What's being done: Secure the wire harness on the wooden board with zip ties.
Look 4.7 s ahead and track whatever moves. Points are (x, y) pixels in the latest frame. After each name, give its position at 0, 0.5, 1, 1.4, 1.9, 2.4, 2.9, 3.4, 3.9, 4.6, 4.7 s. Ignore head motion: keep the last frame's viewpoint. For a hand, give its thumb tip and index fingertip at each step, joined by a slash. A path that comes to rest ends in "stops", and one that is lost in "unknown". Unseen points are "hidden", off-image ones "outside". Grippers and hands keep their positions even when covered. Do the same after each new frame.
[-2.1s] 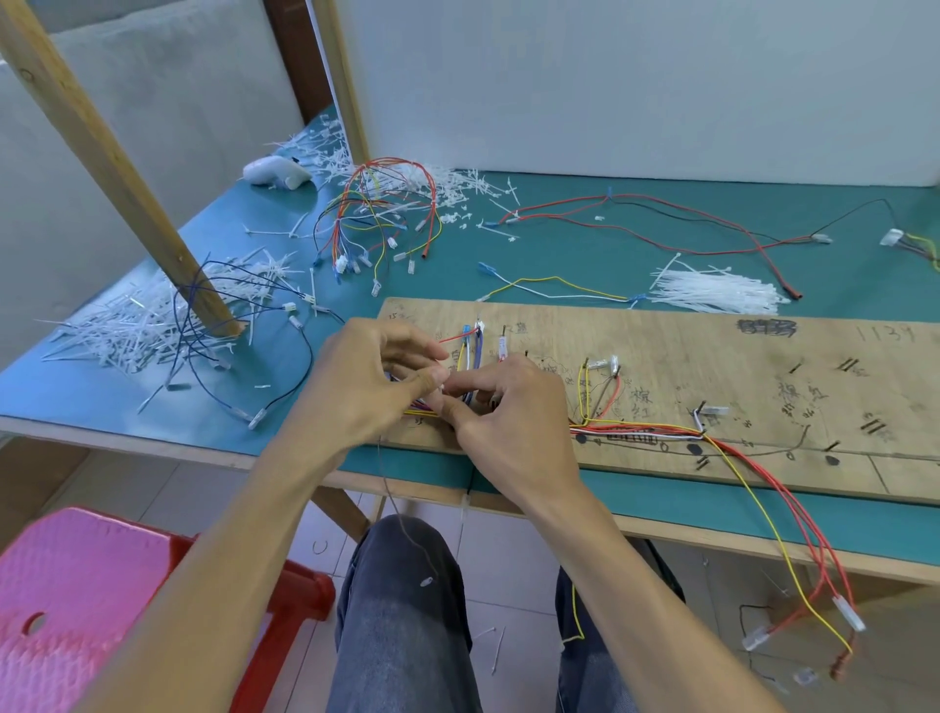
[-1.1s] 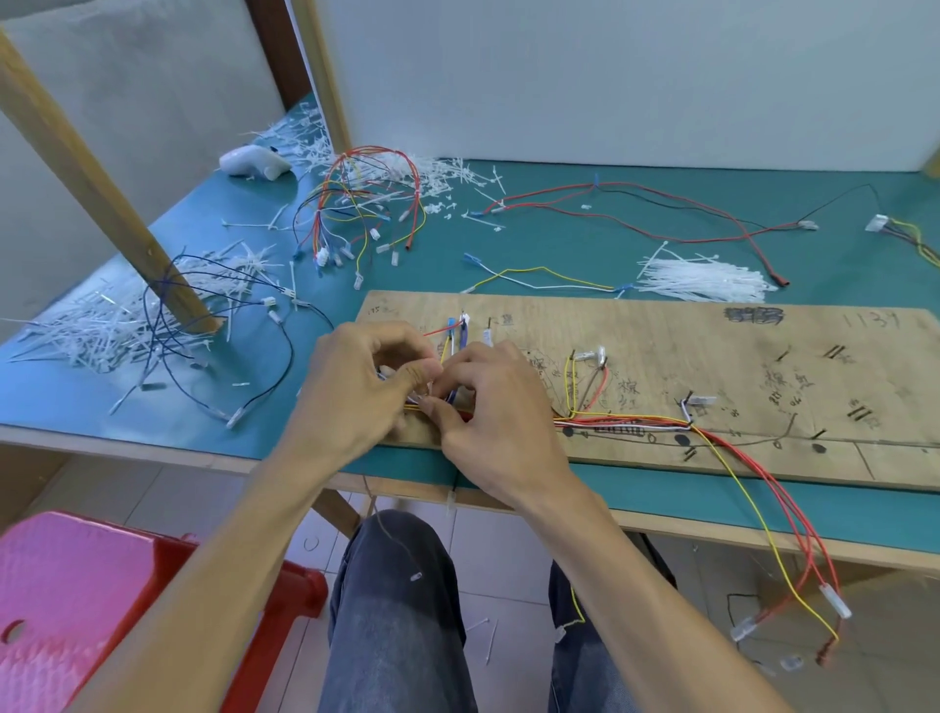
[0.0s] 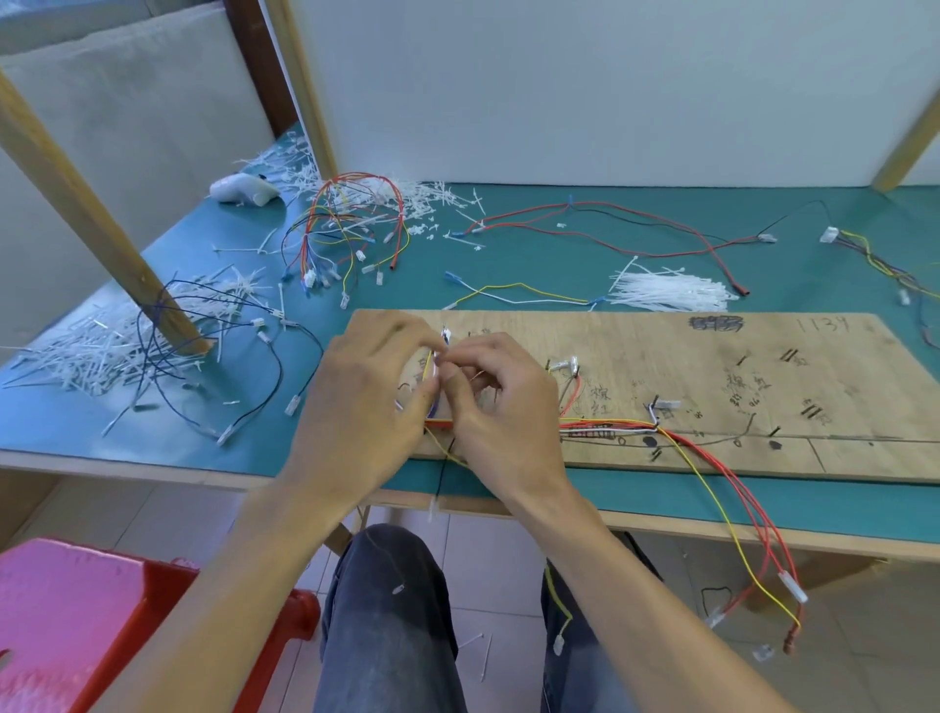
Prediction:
white zip tie: hidden hidden hidden (692, 277) (606, 271) (466, 304) (481, 370) (504, 367) (478, 374) (475, 386) (475, 385)
left hand: (435, 386)/(442, 342) (473, 426)/(470, 415) (486, 404)/(477, 396) (482, 405)/(479, 395) (486, 331)/(487, 331) (471, 381)/(473, 397) (462, 414)/(468, 423) (454, 437)/(454, 434) (446, 398)/(446, 400) (448, 385)/(444, 394) (452, 383)/(450, 389)
right hand: (452, 368)/(440, 366) (684, 289)/(677, 287) (689, 300)/(696, 297) (717, 270)/(721, 263) (634, 227)/(640, 216) (488, 313)/(485, 310) (484, 356)/(482, 367) (515, 340)/(515, 349) (494, 378)/(500, 382) (482, 382)/(490, 384) (477, 386)/(486, 383)

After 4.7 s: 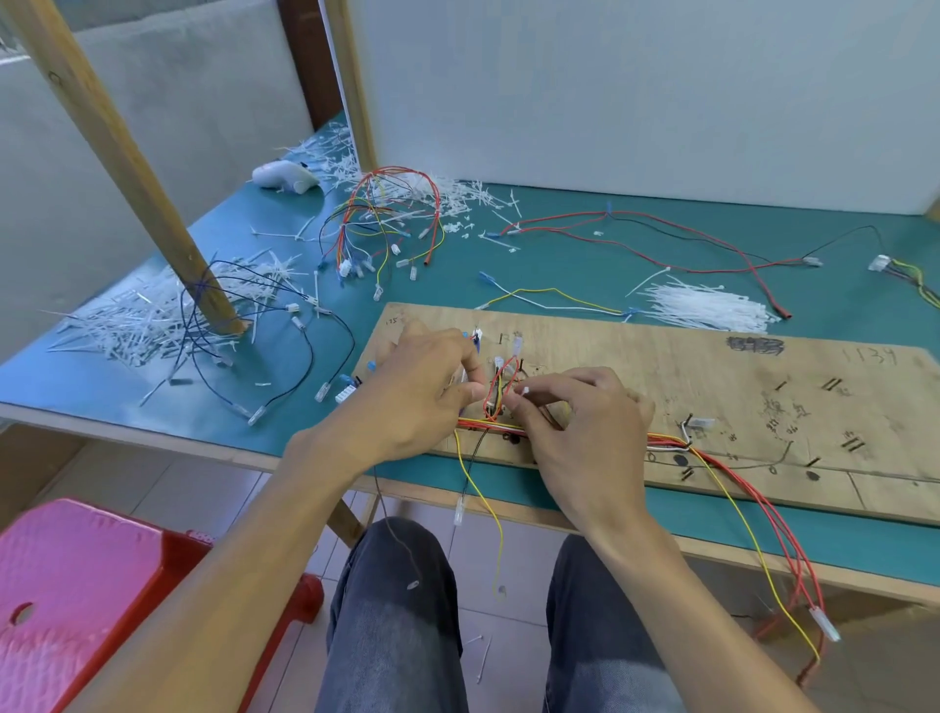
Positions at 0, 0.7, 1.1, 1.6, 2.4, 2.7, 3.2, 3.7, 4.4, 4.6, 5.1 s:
left hand: (483, 384)/(481, 390) (460, 396)/(476, 401) (461, 397)/(475, 403) (502, 379)/(506, 373) (503, 390)/(514, 393) (493, 387)/(503, 395) (502, 391)/(510, 395) (512, 392)/(502, 381) (514, 397)/(524, 391) (515, 396)/(517, 397) (492, 399)/(499, 400)
right hand: (508, 389)/(516, 387) (506, 390)/(500, 385) (507, 392)/(498, 386) (496, 389)/(495, 396) (522, 401)/(502, 388) (515, 395)/(506, 379) (515, 400)/(503, 384) (515, 393)/(502, 389) (521, 387)/(536, 336) (520, 391)/(529, 341) (515, 371)/(503, 332)

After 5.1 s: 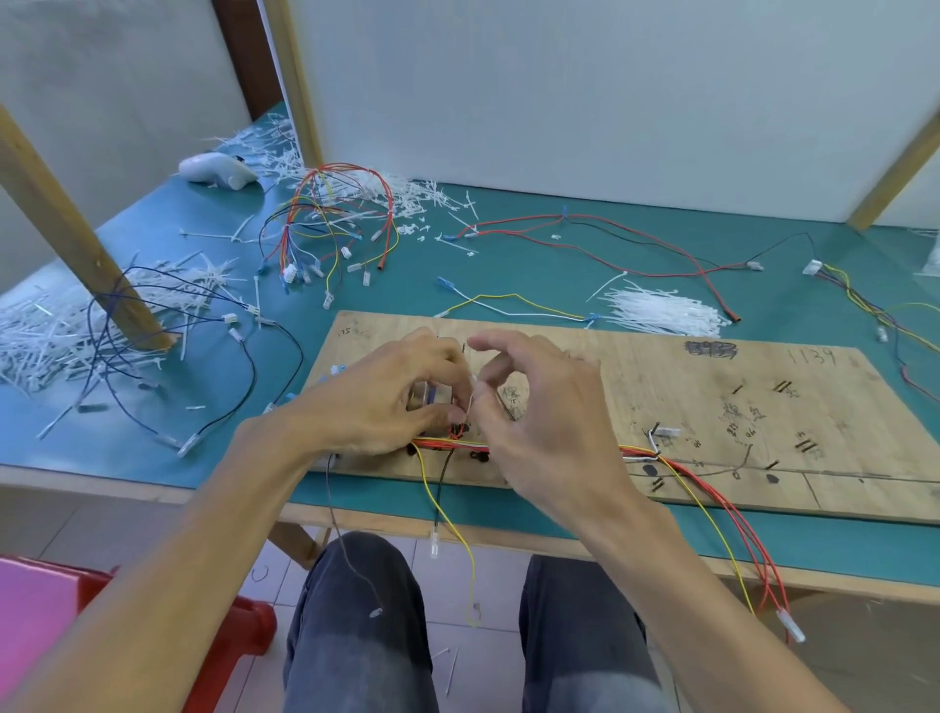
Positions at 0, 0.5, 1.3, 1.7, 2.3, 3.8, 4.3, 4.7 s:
white zip tie: (470, 385) (462, 376) (457, 384) (458, 384) (453, 377) (466, 404) stops
left hand: (458, 415)/(465, 416) (464, 409)/(465, 409) (469, 416)/(466, 413) (455, 408)/(459, 403) (437, 407)/(456, 406) (429, 415)/(453, 404) (432, 419)/(453, 401) (422, 416)/(454, 406)
right hand: (482, 387)/(470, 345) (454, 386)/(471, 419) (460, 370)/(471, 404) (462, 364)/(472, 402) (463, 369)/(458, 392) (678, 321)/(686, 329) (691, 293)/(687, 301) (720, 278)/(712, 307)

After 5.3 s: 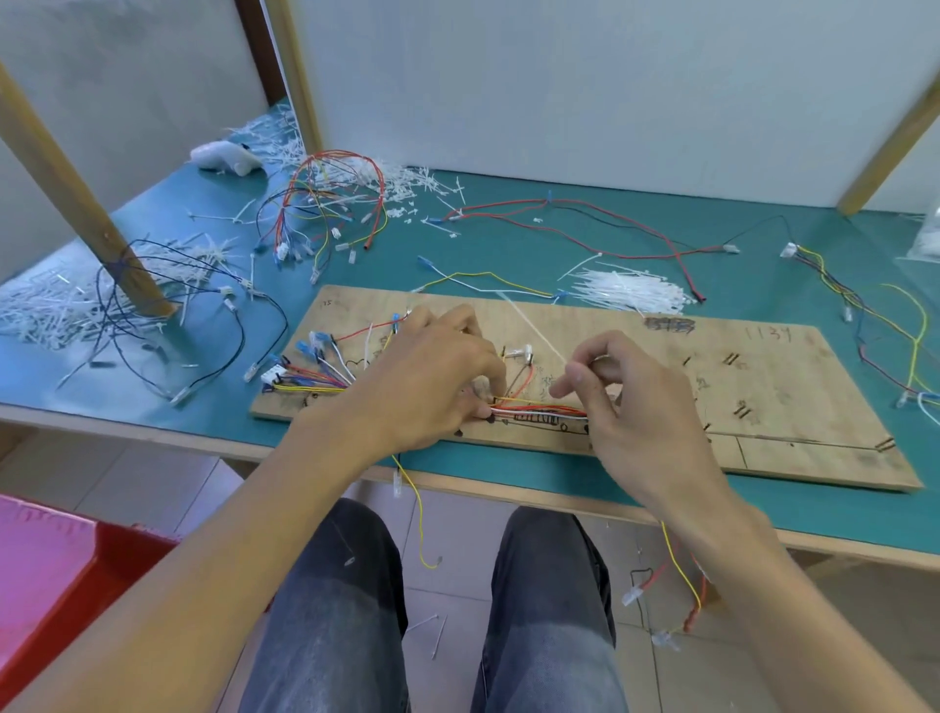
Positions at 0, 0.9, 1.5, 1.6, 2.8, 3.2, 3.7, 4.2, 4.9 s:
white zip tie: (535, 329) (557, 414) (574, 401) (542, 414) (536, 402) (532, 346) (519, 354) (534, 356) (485, 346)
left hand: (497, 409)/(507, 393) (489, 418)/(502, 417) (474, 429)/(500, 398) (473, 429)/(480, 406) (499, 440)/(506, 425) (401, 380)/(456, 349) (412, 409)/(492, 371) (415, 447)/(489, 386) (431, 468)/(486, 404)
right hand: (569, 367)/(572, 376) (615, 426)/(615, 422) (633, 416)/(635, 409) (614, 419)/(615, 422) (529, 401)/(523, 408) (539, 332)/(529, 349) (537, 331)/(529, 347) (555, 333)/(543, 347) (491, 325)/(488, 338)

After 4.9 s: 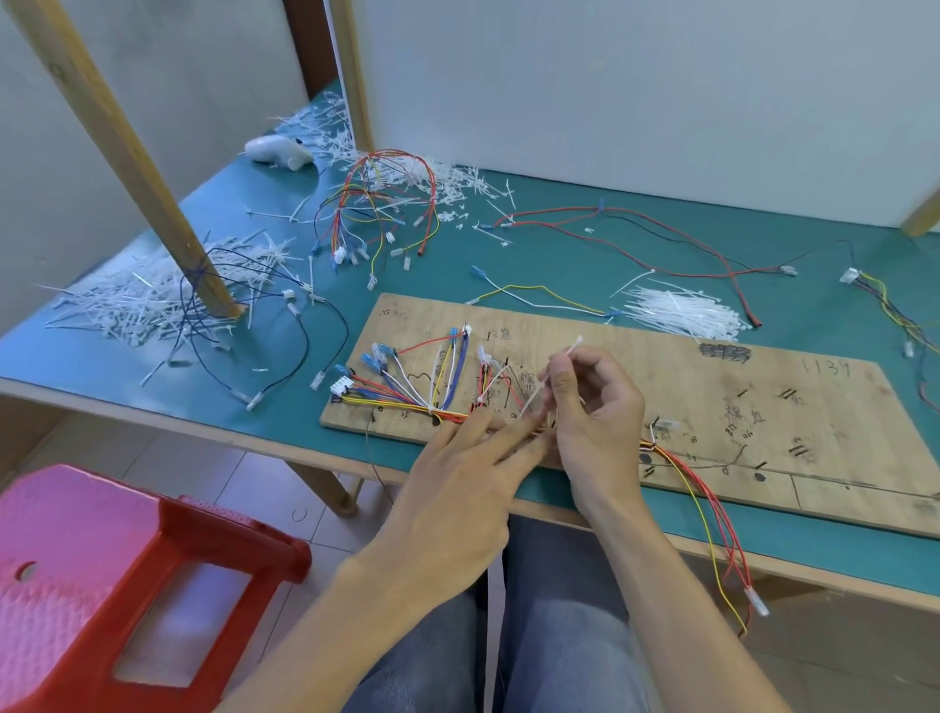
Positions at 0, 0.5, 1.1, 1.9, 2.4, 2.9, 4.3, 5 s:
white zip tie: (549, 375) (533, 370) (492, 389) (496, 399) (496, 401) (492, 388) (491, 385) (495, 397)
left hand: (494, 491)/(549, 432) (479, 468)/(492, 444) (483, 449)/(492, 441) (502, 408)/(453, 402) (500, 403)/(454, 397) (496, 392)/(486, 386) (489, 364)/(491, 380) (495, 364)/(503, 374)
right hand: (557, 355)/(553, 367) (539, 359)/(536, 362) (493, 398)/(491, 389) (497, 409)/(499, 390) (493, 409)/(497, 393) (488, 420)/(486, 407) (493, 410)/(487, 414) (496, 425)/(497, 427)

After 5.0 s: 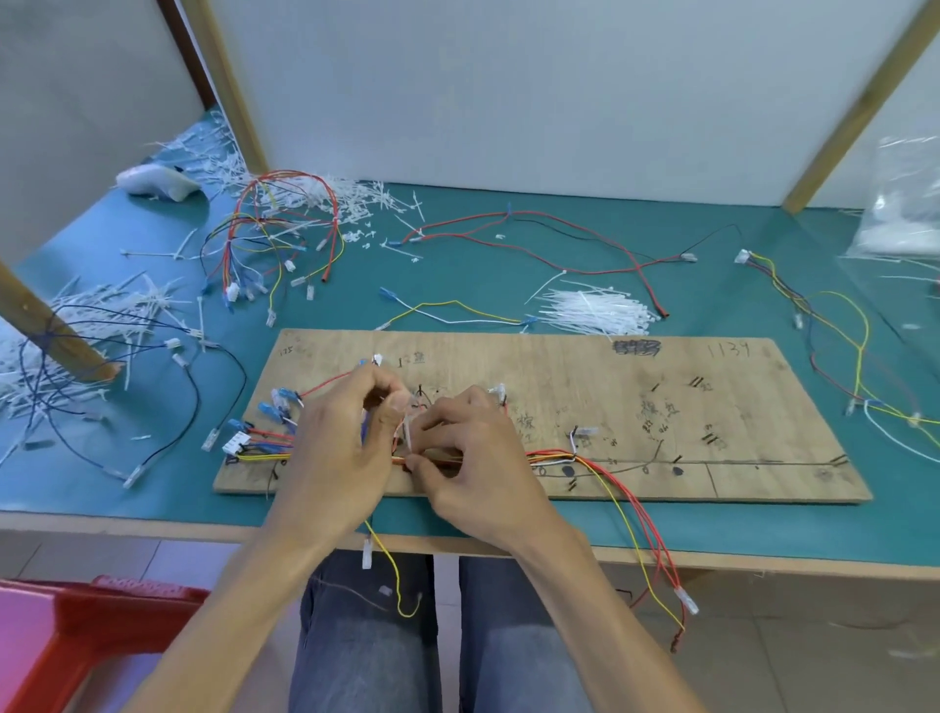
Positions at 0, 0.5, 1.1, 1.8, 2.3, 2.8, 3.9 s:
white zip tie: (407, 431) (405, 430) (416, 422) (428, 413) stops
white zip tie: hidden hidden hidden hidden (596, 311) (527, 311) (481, 409)
left hand: (400, 396)/(407, 408) (400, 411)/(421, 407) (443, 411)/(450, 399) (461, 487)/(471, 471) (455, 486)/(474, 476) (470, 456)/(471, 458) (457, 465)/(458, 477)
right hand: (414, 458)/(414, 462) (421, 453)/(406, 454) (431, 444)/(418, 435) (610, 320)/(604, 317) (612, 317)/(602, 325) (518, 352)/(517, 354) (465, 432)/(464, 426)

